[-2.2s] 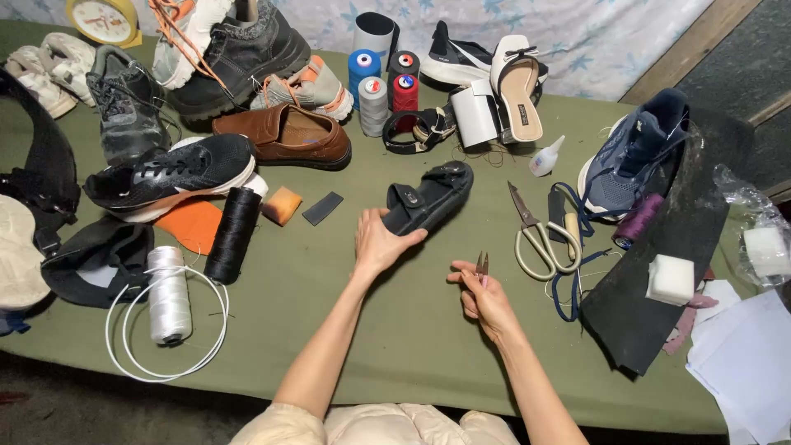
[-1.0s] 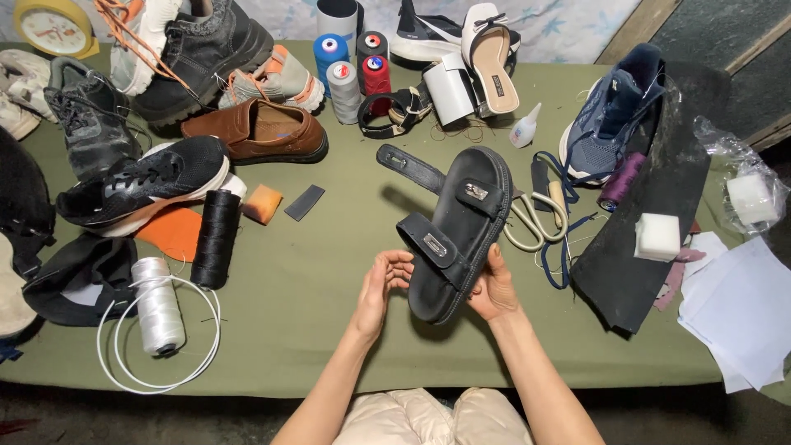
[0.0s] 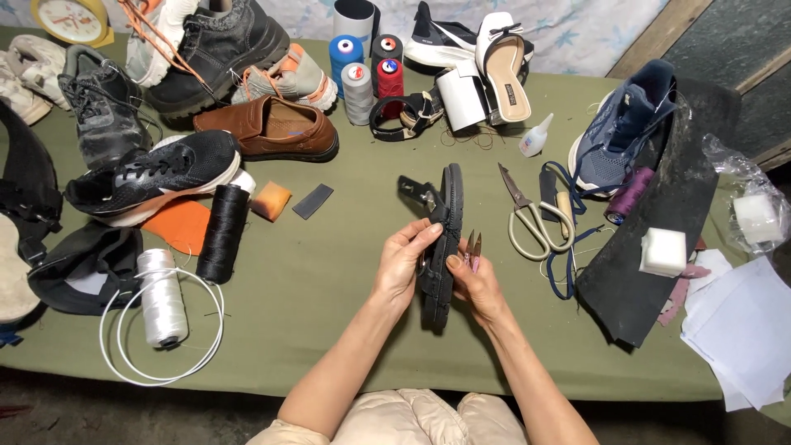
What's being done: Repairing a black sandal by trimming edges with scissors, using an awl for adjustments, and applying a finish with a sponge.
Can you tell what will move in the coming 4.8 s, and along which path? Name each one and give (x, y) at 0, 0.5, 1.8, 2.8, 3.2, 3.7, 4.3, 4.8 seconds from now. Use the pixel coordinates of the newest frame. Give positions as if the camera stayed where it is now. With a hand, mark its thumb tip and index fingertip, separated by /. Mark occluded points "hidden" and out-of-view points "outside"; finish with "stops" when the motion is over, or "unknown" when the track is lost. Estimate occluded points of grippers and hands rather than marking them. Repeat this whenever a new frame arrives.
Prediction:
black two-strap sandal: (442, 245) (475, 238) (395, 230) (384, 225) (392, 222) (410, 232) (399, 230) (396, 226)
small pink thread snips: (472, 253) hidden (457, 237) (442, 211) (445, 215) (471, 218) stops
left hand: (443, 228)/(442, 222) (429, 236)/(420, 220) (369, 237)/(358, 226) (410, 242)/(409, 224) (401, 253)/(394, 208) (411, 256)/(414, 222) (426, 244)/(416, 244) (416, 227)/(414, 229)
right hand: (442, 253)/(439, 237) (517, 235)/(477, 220) (458, 242)/(451, 238) (424, 219)/(437, 193) (423, 217)/(428, 221) (450, 226)/(460, 230) (440, 222)/(449, 231) (460, 215)/(455, 221)

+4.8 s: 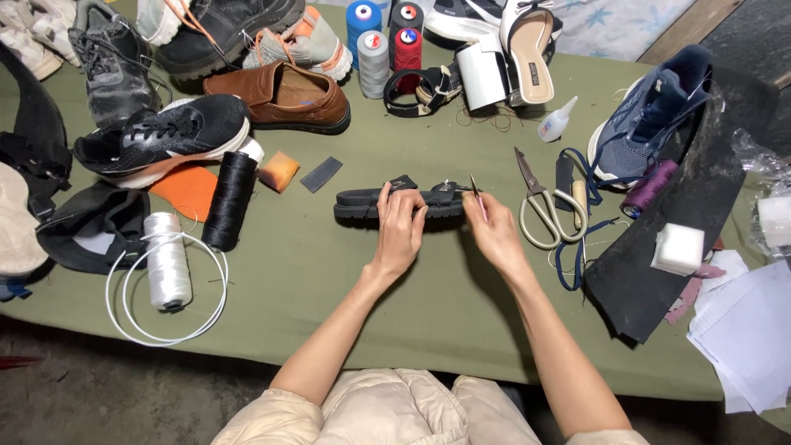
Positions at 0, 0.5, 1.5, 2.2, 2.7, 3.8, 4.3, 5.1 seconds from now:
black two-strap sandal: (403, 205) (405, 190) (402, 187) (406, 191) (407, 231) (407, 231) (407, 231) (405, 218)
small pink thread snips: (478, 199) (453, 198) (439, 177) (456, 192) (463, 254) (495, 246) (495, 246) (416, 251)
left hand: (424, 208)/(422, 210) (423, 177)/(422, 179) (425, 172)/(422, 173) (384, 158)/(380, 156) (425, 176)/(425, 173) (369, 256)/(363, 252) (363, 257)/(362, 254) (359, 231)/(360, 230)
right hand: (470, 198)/(465, 205) (451, 209)/(452, 190) (442, 188)/(440, 176) (450, 196)/(455, 179) (454, 259)/(458, 246) (487, 246)/(494, 235) (487, 246)/(494, 235) (421, 252)/(415, 234)

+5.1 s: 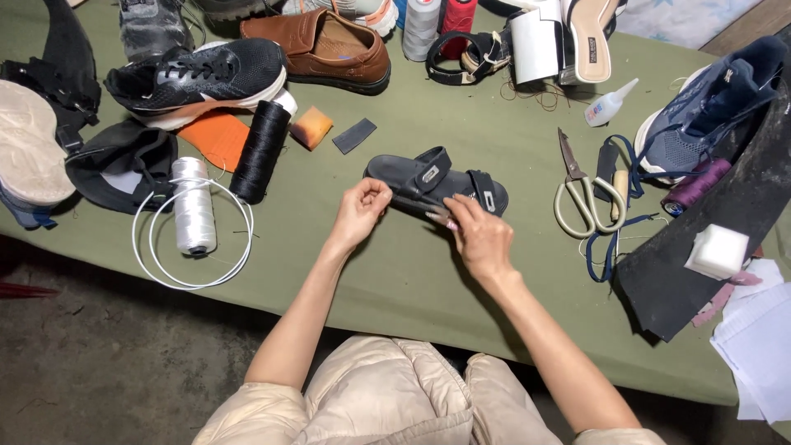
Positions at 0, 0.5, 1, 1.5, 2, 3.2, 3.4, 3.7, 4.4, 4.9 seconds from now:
black two-strap sandal: (435, 188) (432, 178) (433, 179) (433, 175) (428, 159) (435, 164) (435, 164) (435, 185) (438, 195) (433, 194)
small pink thread snips: (445, 221) (463, 188) (461, 189) (466, 184) (443, 150) (419, 152) (418, 155) (449, 185) (460, 200) (522, 225)
left hand: (387, 195)/(389, 195) (391, 170)/(393, 171) (389, 172)/(391, 171) (391, 158)/(390, 157) (396, 139)/(395, 139) (393, 139)/(393, 140) (394, 141)/(393, 144) (392, 181)/(391, 181) (249, 332)/(254, 313) (403, 177)/(395, 146)
right hand: (449, 224)/(445, 205) (457, 196)/(456, 180) (455, 198)/(455, 181) (456, 192)/(459, 176) (439, 160)/(441, 143) (417, 157)/(417, 146) (416, 161)/(417, 147) (440, 196)/(448, 168) (460, 207)/(462, 189) (516, 222)/(511, 204)

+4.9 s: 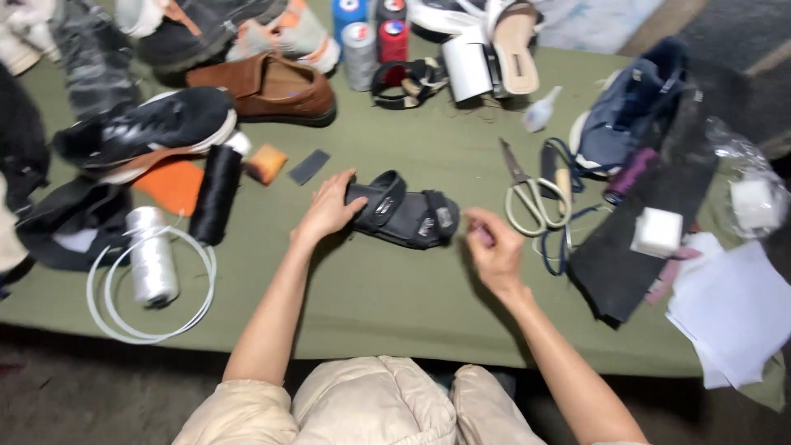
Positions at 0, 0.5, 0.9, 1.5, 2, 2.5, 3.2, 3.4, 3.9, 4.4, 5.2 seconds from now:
black two-strap sandal: (398, 214) (400, 219) (417, 230) (420, 231) (406, 200) (396, 180) (397, 179) (398, 180) (405, 196) stops
small pink thread snips: (482, 234) (489, 159) (486, 165) stops
awl with pale wooden handle: (564, 187) (564, 187) (564, 187) (596, 156) (506, 226) (440, 253) (430, 232) (437, 225) (433, 232) (436, 231) (411, 244)
left hand: (365, 201)/(354, 172) (374, 222)/(358, 199) (391, 242)/(366, 234) (398, 244)/(372, 236) (378, 199)/(369, 206) (373, 181)/(376, 192) (371, 179)/(377, 193) (371, 180)/(376, 193) (377, 186)/(379, 201) (378, 189)/(380, 203) (378, 193)/(382, 202)
right hand: (474, 232)/(467, 216) (501, 183)/(503, 166) (589, 197)/(585, 197) (583, 169)/(601, 167) (510, 264)/(510, 220) (435, 259)/(426, 232) (426, 237)/(418, 213) (435, 234)/(428, 210) (429, 236)/(420, 215) (434, 237)/(425, 217) (412, 255)/(406, 234)

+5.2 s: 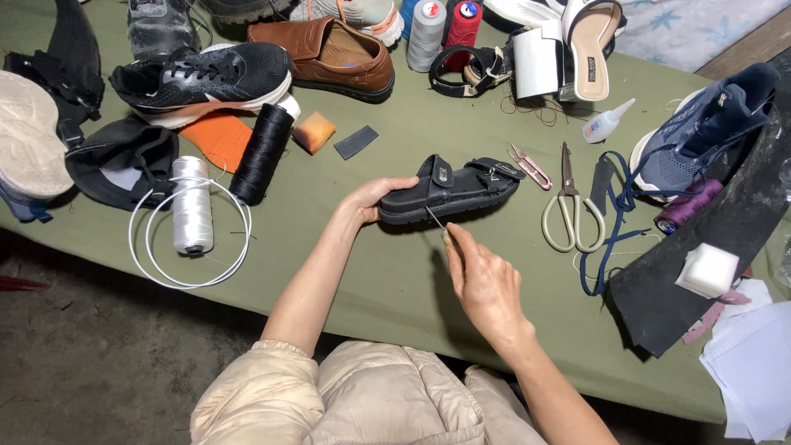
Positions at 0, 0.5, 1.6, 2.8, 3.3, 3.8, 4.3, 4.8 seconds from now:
awl with pale wooden handle: (450, 240) (452, 238) (447, 228) (459, 226) (447, 223) (470, 221) (459, 222) (470, 239)
left hand: (419, 181)/(420, 190) (419, 181)/(420, 188) (432, 188)/(432, 180) (436, 192)/(434, 182) (435, 186)/(432, 179) (435, 187)/(433, 180) (433, 185)/(430, 179) (414, 171)/(411, 171)
right hand: (450, 251)/(447, 228) (451, 248)/(450, 225) (449, 242)/(452, 224) (461, 229)/(459, 217) (458, 251)/(453, 220) (473, 226)/(463, 215) (459, 229)/(456, 213) (465, 246)/(459, 222)

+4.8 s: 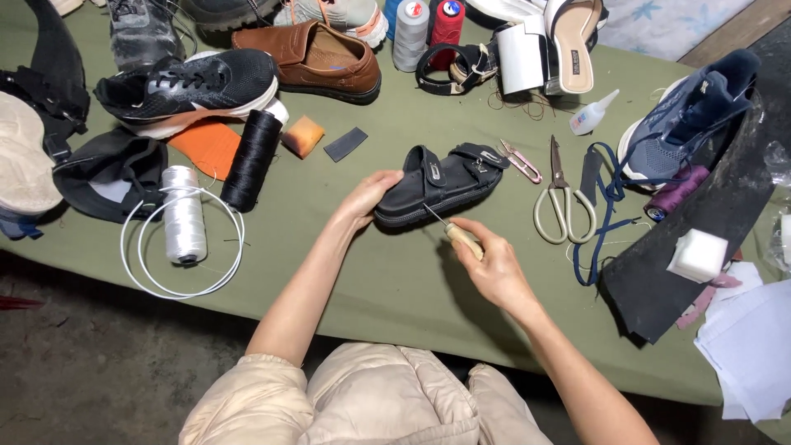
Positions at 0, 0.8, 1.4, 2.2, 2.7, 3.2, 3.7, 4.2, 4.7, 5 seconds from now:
black two-strap sandal: (438, 188) (438, 185) (436, 183) (437, 185) (438, 185) (444, 193) (448, 202) (413, 206) stops
awl with pale wooden handle: (461, 236) (437, 243) (455, 228) (441, 227) (441, 227) (487, 221) (483, 227) (466, 174) (505, 191) (487, 217)
left hand: (404, 171)/(401, 171) (413, 224)/(401, 197) (407, 224)/(401, 195) (410, 227)/(404, 197) (410, 227)/(404, 197) (423, 241)/(412, 206) (428, 199)/(412, 177) (431, 230)/(413, 232) (437, 228)/(429, 233) (429, 226)/(417, 232)
right hand: (456, 243)/(450, 220) (436, 254)/(439, 231) (456, 241)/(459, 219) (445, 239)/(447, 222) (446, 239)/(448, 223) (484, 227)/(487, 214) (483, 228)/(481, 223) (467, 174)/(455, 168) (500, 194)/(505, 185) (481, 218)/(485, 209)

